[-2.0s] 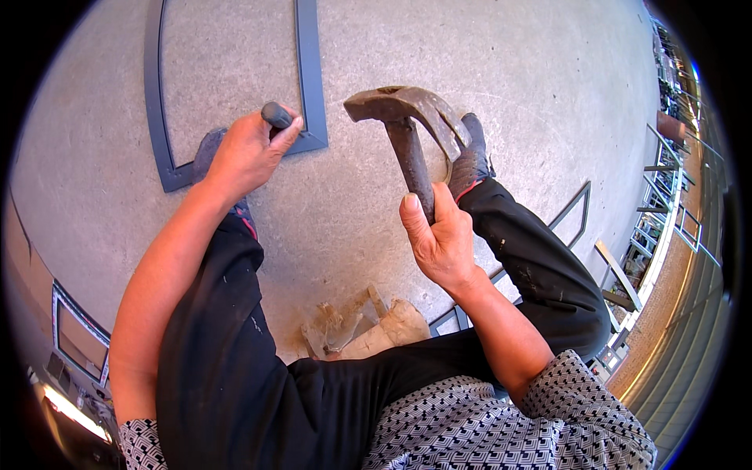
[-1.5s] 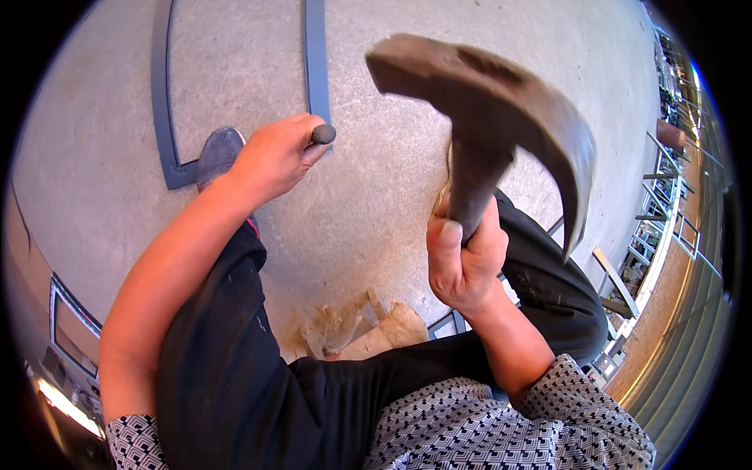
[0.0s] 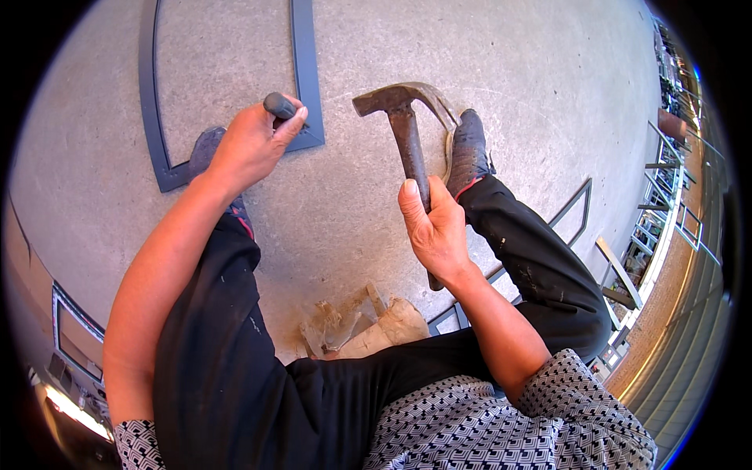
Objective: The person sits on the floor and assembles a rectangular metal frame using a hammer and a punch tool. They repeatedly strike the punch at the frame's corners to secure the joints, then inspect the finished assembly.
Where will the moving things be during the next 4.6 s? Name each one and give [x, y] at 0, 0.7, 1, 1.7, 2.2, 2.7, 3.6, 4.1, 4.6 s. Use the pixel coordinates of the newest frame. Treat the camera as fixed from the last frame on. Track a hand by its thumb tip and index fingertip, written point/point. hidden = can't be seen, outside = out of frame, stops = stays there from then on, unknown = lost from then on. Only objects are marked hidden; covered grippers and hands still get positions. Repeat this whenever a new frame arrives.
claw hammer: [410, 153] [424, 137] [397, 157] [418, 143] [418, 142] [465, 142] [397, 191] [358, 196] [358, 196]
black-handled punch tool: [284, 110] [306, 111] [315, 114] [289, 97] [295, 100] [320, 111] [117, 197] [171, 215] [172, 220]
gray rectangular metal frame: [228, 70] [228, 70] [228, 70] [228, 70] [228, 70] [228, 70] [228, 70] [228, 70] [220, 52]
left hand: [304, 112]/[294, 119] [320, 117]/[303, 126] [325, 123]/[313, 124] [308, 103]/[294, 111] [314, 104]/[293, 120] [327, 118]/[315, 118] [120, 177]/[129, 182] [175, 206]/[178, 214] [178, 208]/[184, 218]
right hand: [403, 186]/[410, 202] [415, 180]/[424, 189] [404, 202]/[428, 190] [412, 188]/[426, 200] [409, 188]/[424, 200] [422, 201]/[442, 188] [389, 201]/[399, 213] [320, 114]/[344, 108] [314, 85]/[345, 72]

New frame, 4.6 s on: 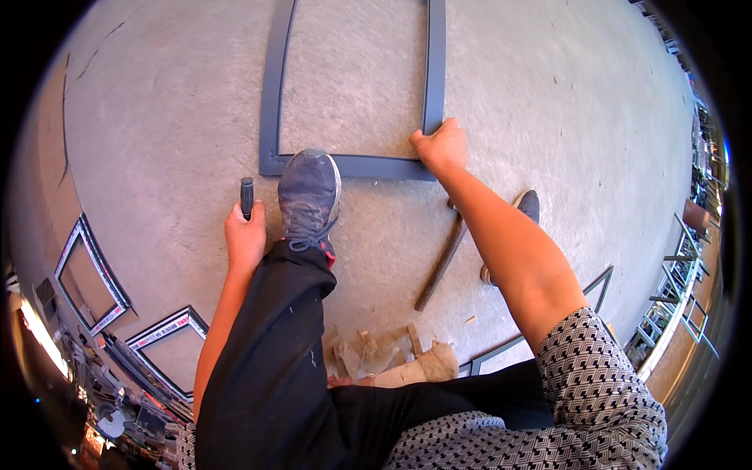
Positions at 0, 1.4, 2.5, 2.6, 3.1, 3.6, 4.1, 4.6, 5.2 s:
claw hammer: [451, 244] [451, 244] [451, 244] [451, 244] [451, 244] [451, 244] [455, 244] [454, 229] [416, 236]
black-handled punch tool: [247, 209] [216, 194] [175, 189] [179, 191] [229, 191] [231, 198] [231, 189] [233, 187] [243, 187]
gray rectangular metal frame: [354, 73] [342, 77] [306, 78] [306, 82] [303, 104] stops
left hand: [258, 200]/[259, 212] [233, 174]/[235, 178] [174, 160]/[181, 162] [182, 167]/[188, 170] [242, 169]/[243, 176] [245, 178]/[243, 187] [244, 166]/[243, 176] [251, 164]/[247, 173] [262, 166]/[257, 177]
right hand: [417, 134]/[444, 130] [372, 151]/[376, 161] [411, 122]/[404, 131] [404, 136]/[399, 147] [390, 171]/[392, 183] [425, 207]/[432, 215] [430, 265]/[445, 269] [434, 246]/[439, 248] [398, 255]/[405, 256]

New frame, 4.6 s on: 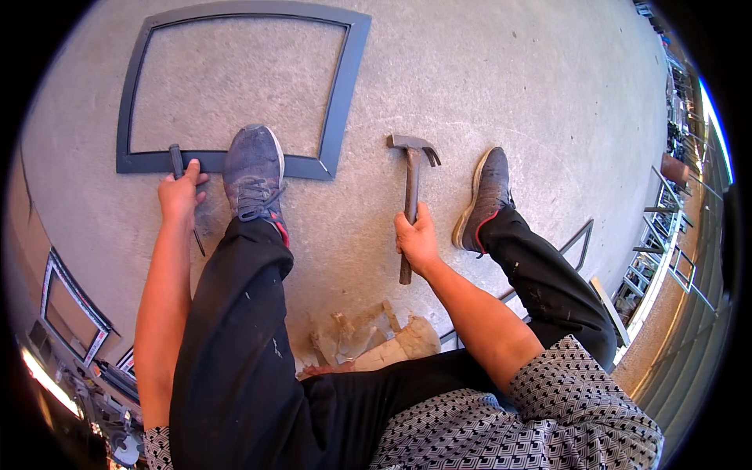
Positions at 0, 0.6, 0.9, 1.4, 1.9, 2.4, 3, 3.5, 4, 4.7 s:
claw hammer: [411, 194] [369, 207] [367, 209] [365, 211] [370, 213] [357, 221] [364, 208] [398, 183] [371, 204] [375, 201]
black-handled punch tool: [182, 186] [193, 184] [195, 184] [198, 182] [196, 181] [195, 171] [193, 170] [197, 171] [198, 171] [177, 158]
left hand: [196, 159]/[194, 169] [208, 159]/[206, 171] [211, 158]/[208, 171] [214, 158]/[211, 170] [212, 156]/[208, 175] [214, 152]/[204, 176] [213, 151]/[203, 178] [217, 155]/[205, 179] [218, 155]/[203, 180] [187, 133]/[194, 155]
right hand: [397, 215]/[403, 216] [360, 229]/[369, 229] [357, 229]/[366, 230] [355, 228]/[363, 234] [386, 235]/[390, 223] [370, 236]/[375, 223] [373, 228]/[377, 215] [389, 201]/[384, 219] [369, 206]/[356, 234] [369, 210]/[360, 238]

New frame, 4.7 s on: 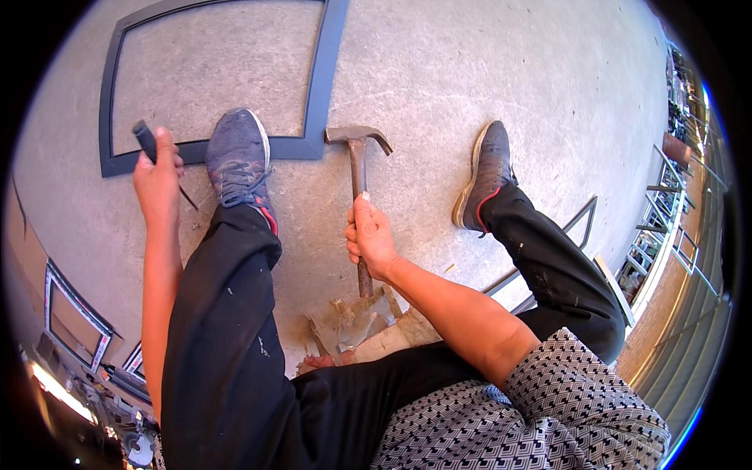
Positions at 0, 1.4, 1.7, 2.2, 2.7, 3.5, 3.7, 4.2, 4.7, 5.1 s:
claw hammer: [360, 188] [360, 187] [361, 188] [361, 186] hidden hidden hidden [393, 173] [400, 205] [410, 209]
black-handled punch tool: [157, 156] [254, 140] [256, 140] [258, 140] [259, 140] [259, 141] [268, 147] [300, 160] [318, 155] [321, 157]
left hand: [164, 130]/[175, 151] [281, 135]/[278, 136] [281, 135]/[279, 137] [283, 137]/[278, 139] [283, 138]/[279, 139] [285, 138]/[279, 138] [292, 148]/[286, 143] [318, 160]/[309, 152] [319, 164]/[318, 156] [322, 163]/[316, 155]

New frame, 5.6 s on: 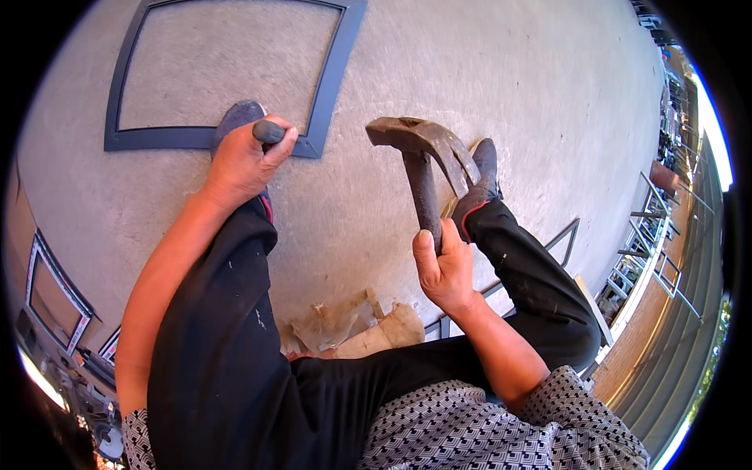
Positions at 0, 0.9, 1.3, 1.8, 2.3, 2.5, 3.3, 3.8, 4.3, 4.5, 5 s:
claw hammer: [421, 182] [404, 184] [404, 183] [387, 197] [421, 169] [418, 171] [413, 172] [412, 171] [412, 170] [411, 170] [488, 191]
black-handled punch tool: [274, 134] [278, 133] [282, 136] [314, 139] [275, 116] [284, 115] [294, 119] [300, 121] [298, 121] [300, 121] [335, 136]
left hand: [295, 132]/[289, 138] [300, 133]/[292, 140] [305, 137]/[296, 141] [322, 155]/[313, 147] [296, 114]/[288, 128] [305, 115]/[295, 127] [315, 121]/[300, 131] [321, 125]/[303, 134] [320, 125]/[303, 134] [322, 125]/[305, 135] [337, 146]/[329, 138]
right hand: [416, 233]/[426, 233] [404, 234]/[418, 239] [405, 234]/[419, 238] [400, 248]/[417, 241] [417, 226]/[428, 229] [417, 227]/[427, 232] [412, 227]/[422, 231] [411, 227]/[422, 232] [410, 228]/[422, 233] [411, 228]/[421, 232] [419, 250]/[436, 235]

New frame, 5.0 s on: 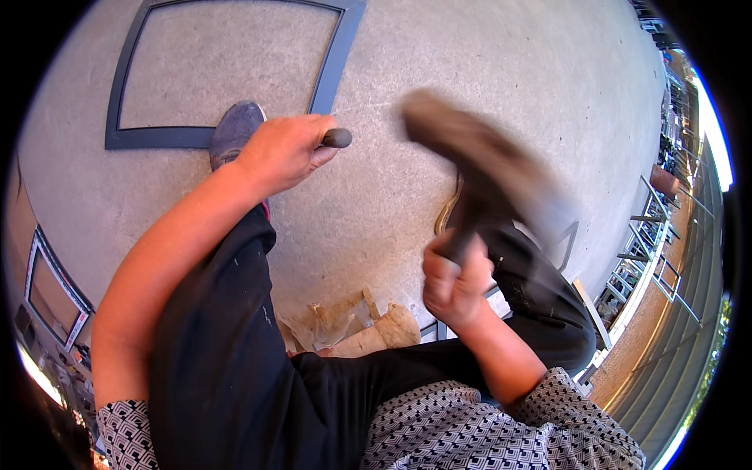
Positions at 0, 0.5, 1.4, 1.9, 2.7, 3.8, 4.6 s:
claw hammer: [482, 194] [444, 157] [431, 167] [457, 160] [415, 189] [371, 193] [371, 193]
black-handled punch tool: [330, 139] [294, 112] [301, 116] [323, 133] [168, 117] [181, 187] [181, 175]
gray rectangular metal frame: [228, 66] [228, 66] [228, 66] [228, 66] [228, 66] [228, 68] [262, 25]
left hand: [332, 149]/[324, 141] [313, 117]/[298, 125] [321, 117]/[298, 132] [332, 139]/[321, 140] [171, 101]/[181, 103] [192, 173]/[195, 183] [192, 161]/[194, 174]
right hand: [412, 252]/[429, 237] [425, 222]/[433, 222] [413, 226]/[425, 229] [435, 238]/[437, 239] [402, 192]/[407, 210] [315, 97]/[347, 93] [336, 54]/[355, 57]

